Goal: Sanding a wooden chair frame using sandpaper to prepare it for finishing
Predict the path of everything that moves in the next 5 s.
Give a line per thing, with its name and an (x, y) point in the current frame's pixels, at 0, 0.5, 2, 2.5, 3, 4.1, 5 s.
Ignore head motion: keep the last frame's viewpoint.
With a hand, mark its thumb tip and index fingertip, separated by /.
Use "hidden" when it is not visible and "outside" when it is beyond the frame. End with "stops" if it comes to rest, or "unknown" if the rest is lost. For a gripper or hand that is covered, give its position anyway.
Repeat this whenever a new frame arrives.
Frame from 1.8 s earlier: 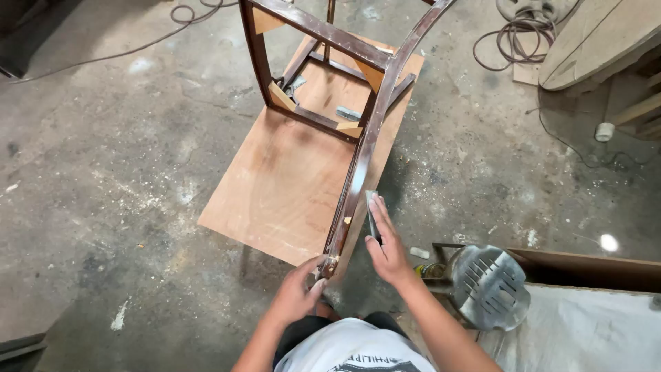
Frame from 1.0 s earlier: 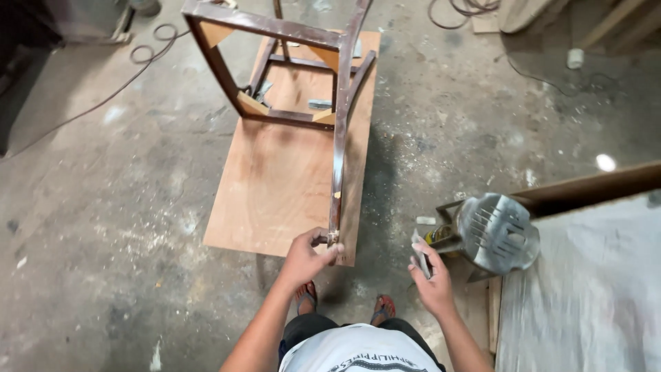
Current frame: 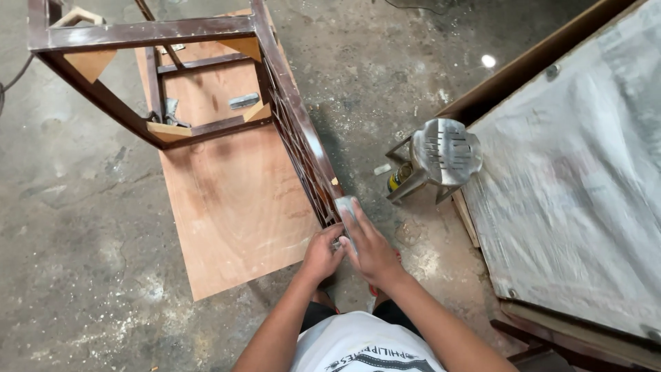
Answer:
folded gray sandpaper: (348, 215) (360, 234) (356, 226) (348, 211) (357, 229) (351, 217) (406, 229)
right hand: (343, 239)/(341, 210) (370, 265)/(356, 235) (357, 251)/(349, 222) (352, 237)/(342, 208) (360, 256)/(350, 227) (348, 243)/(341, 215) (409, 229)/(418, 220)

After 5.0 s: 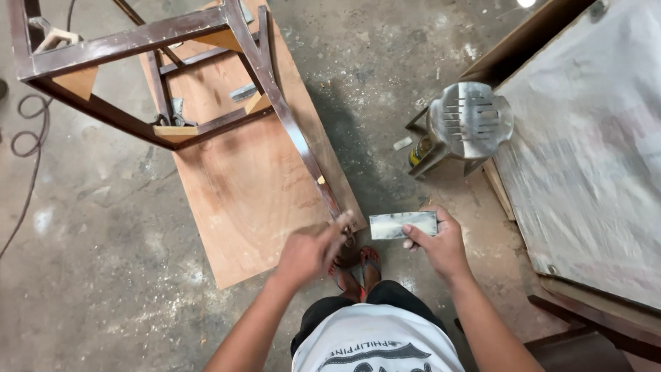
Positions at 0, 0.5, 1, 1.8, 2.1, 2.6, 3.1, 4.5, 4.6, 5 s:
folded gray sandpaper: (403, 225) (376, 217) (350, 218) (345, 217) (343, 214) (340, 216) (344, 218) (344, 229) (337, 217) (335, 220)
left hand: (346, 242)/(346, 227) (354, 248)/(327, 227) (349, 241)/(350, 220) (347, 242)/(351, 227) (347, 243)/(350, 227) (353, 240)/(349, 232) (352, 241)/(348, 234) (346, 242)/(344, 236) stops
right hand: (406, 227)/(416, 215) (386, 231)/(379, 215) (370, 248)/(343, 215) (362, 250)/(338, 212) (360, 247)/(336, 208) (354, 244)/(332, 213) (356, 242)/(333, 218) (342, 270)/(332, 226) (333, 260)/(325, 215) (347, 253)/(327, 219)

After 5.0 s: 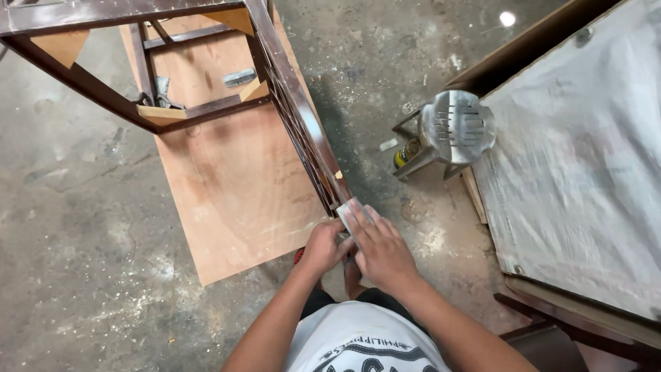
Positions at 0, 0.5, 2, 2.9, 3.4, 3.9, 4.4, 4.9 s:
folded gray sandpaper: (351, 216) (349, 211) (424, 237) (384, 209) (361, 224) (355, 213) (356, 215) (384, 221)
left hand: (354, 239)/(351, 233) (354, 237)/(353, 229) (351, 232)/(351, 184) (374, 233)/(367, 194) (357, 241)/(335, 212) (360, 239)/(355, 232) stops
right hand: (361, 250)/(344, 214) (359, 246)/(340, 209) (410, 239)/(410, 234) (386, 211)/(381, 206) (355, 222)/(357, 219) (348, 210)/(352, 208) (349, 210)/(352, 212) (380, 229)/(376, 209)

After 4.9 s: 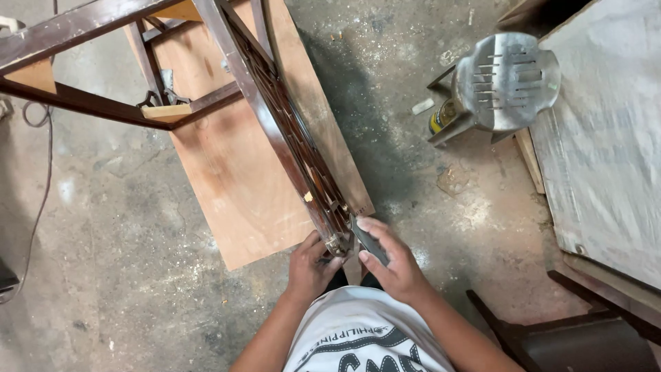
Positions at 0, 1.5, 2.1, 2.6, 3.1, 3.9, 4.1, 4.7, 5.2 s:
folded gray sandpaper: (369, 242) (331, 242) (340, 262) (408, 237) (350, 251) (334, 234) (336, 231) (340, 231) (336, 226)
left hand: (349, 255)/(337, 255) (342, 250)/(334, 246) (341, 253)/(335, 249) (320, 259)/(336, 226) (292, 211)/(294, 205) (281, 113)/(262, 90) stops
right hand: (363, 252)/(360, 227) (336, 274)/(327, 243) (347, 293)/(337, 264) (400, 252)/(409, 217) (346, 269)/(343, 229) (308, 276)/(336, 220) (310, 269)/(336, 214) (309, 271)/(337, 214) (318, 265)/(335, 217)

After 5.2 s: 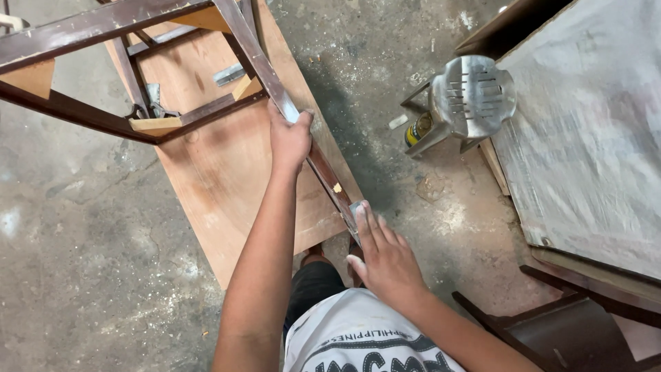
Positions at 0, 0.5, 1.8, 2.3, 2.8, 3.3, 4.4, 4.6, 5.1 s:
folded gray sandpaper: (360, 219) (353, 229) (407, 235) (366, 238) (367, 239) (368, 239) (372, 240) (364, 231) (365, 235)
right hand: (345, 259)/(360, 210) (344, 279)/(353, 225) (391, 234)/(394, 228) (376, 244)/(363, 233) (377, 248)/(366, 231) (378, 249)/(369, 231) (384, 252)/(371, 232) (372, 243)/(366, 223) (367, 250)/(366, 225)

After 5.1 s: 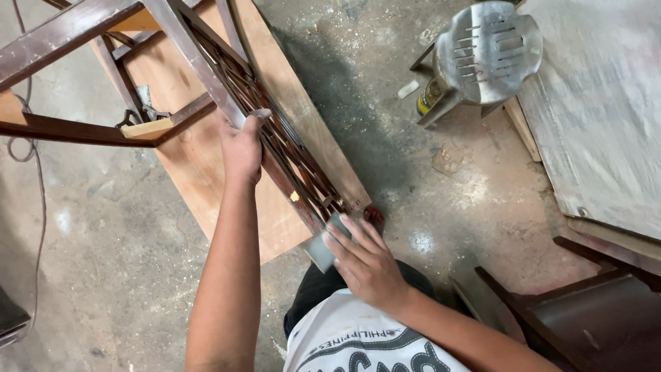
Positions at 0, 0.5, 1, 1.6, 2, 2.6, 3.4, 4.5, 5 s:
folded gray sandpaper: (327, 245) (347, 259) (355, 245) (336, 237) (340, 247) (335, 239) (333, 244) (345, 244) (325, 236)
right hand: (334, 259)/(325, 237) (352, 275)/(341, 257) (339, 269)/(364, 242) (324, 243)/(350, 243) (327, 256)/(351, 249) (322, 249)/(343, 221) (325, 255)/(342, 239) (333, 253)/(355, 242) (311, 245)/(339, 225)

